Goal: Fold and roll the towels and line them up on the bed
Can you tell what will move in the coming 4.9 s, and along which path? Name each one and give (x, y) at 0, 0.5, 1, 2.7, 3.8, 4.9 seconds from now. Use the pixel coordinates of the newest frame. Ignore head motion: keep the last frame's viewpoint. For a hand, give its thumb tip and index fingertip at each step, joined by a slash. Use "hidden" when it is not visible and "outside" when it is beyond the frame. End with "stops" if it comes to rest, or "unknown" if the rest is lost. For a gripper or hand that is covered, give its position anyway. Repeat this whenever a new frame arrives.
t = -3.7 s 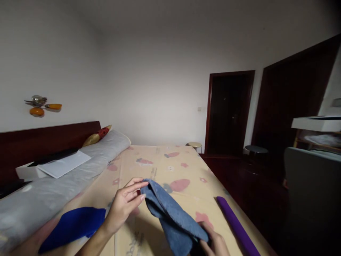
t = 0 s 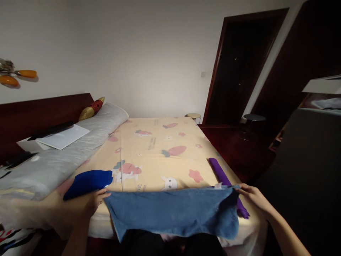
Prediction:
gray-blue towel: (173, 212) (175, 215) (170, 188) (164, 186) stops
right hand: (235, 188)/(235, 191) (229, 193)/(232, 197) unknown

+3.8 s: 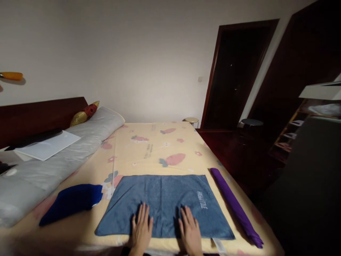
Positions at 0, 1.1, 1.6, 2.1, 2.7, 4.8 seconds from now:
left hand: (148, 219)/(147, 206) (125, 181)/(124, 176) (135, 182)/(133, 175) (150, 192)/(152, 183) (153, 189)/(152, 179) (163, 189)/(164, 180)
right hand: (180, 221)/(181, 209) (198, 182)/(201, 178) (186, 185)/(188, 177) (169, 206)/(168, 194) (183, 194)/(183, 189) (155, 224)/(151, 213)

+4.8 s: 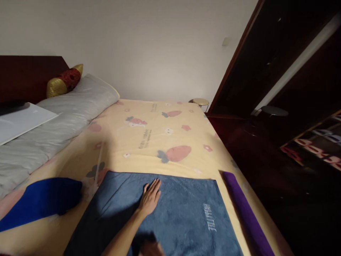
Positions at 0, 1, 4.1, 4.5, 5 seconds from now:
gray-blue towel: (158, 215) (158, 215) outside hidden hidden
left hand: (158, 192)/(161, 181) (124, 189)/(124, 178) (76, 208)/(82, 192) unknown
right hand: (145, 244)/(141, 229) (195, 191)/(198, 183) outside/(252, 252) unknown

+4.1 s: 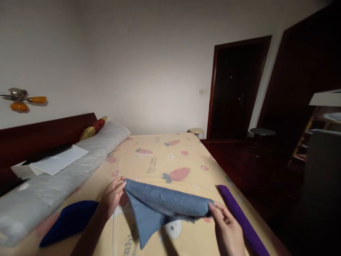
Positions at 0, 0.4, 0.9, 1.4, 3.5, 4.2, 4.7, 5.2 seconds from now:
gray-blue towel: (163, 205) outside outside outside (174, 226) stops
left hand: (126, 182)/(125, 180) (112, 216)/(115, 211) (116, 232)/(116, 224) outside (167, 236)/(166, 226) unknown
right hand: (210, 204)/(208, 203) (231, 227)/(224, 212) (240, 243)/(236, 231) outside unknown

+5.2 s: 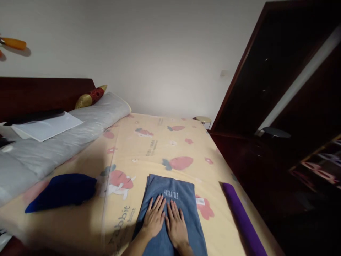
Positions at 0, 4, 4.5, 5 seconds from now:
gray-blue towel: (169, 215) (168, 231) (168, 229) (168, 228)
left hand: (162, 212)/(166, 199) outside (124, 250)/(132, 247) (137, 254)/(138, 242)

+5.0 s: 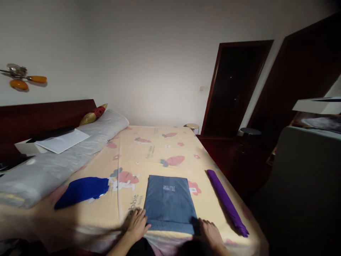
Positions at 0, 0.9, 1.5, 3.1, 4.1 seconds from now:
left hand: (148, 225)/(148, 219) (162, 253)/(171, 229) (146, 233)/(154, 215) (145, 224)/(150, 216) (144, 223)/(153, 217)
right hand: (203, 231)/(197, 221) (186, 251)/(172, 233) (195, 244)/(181, 227) (200, 230)/(194, 227) (201, 228)/(190, 219)

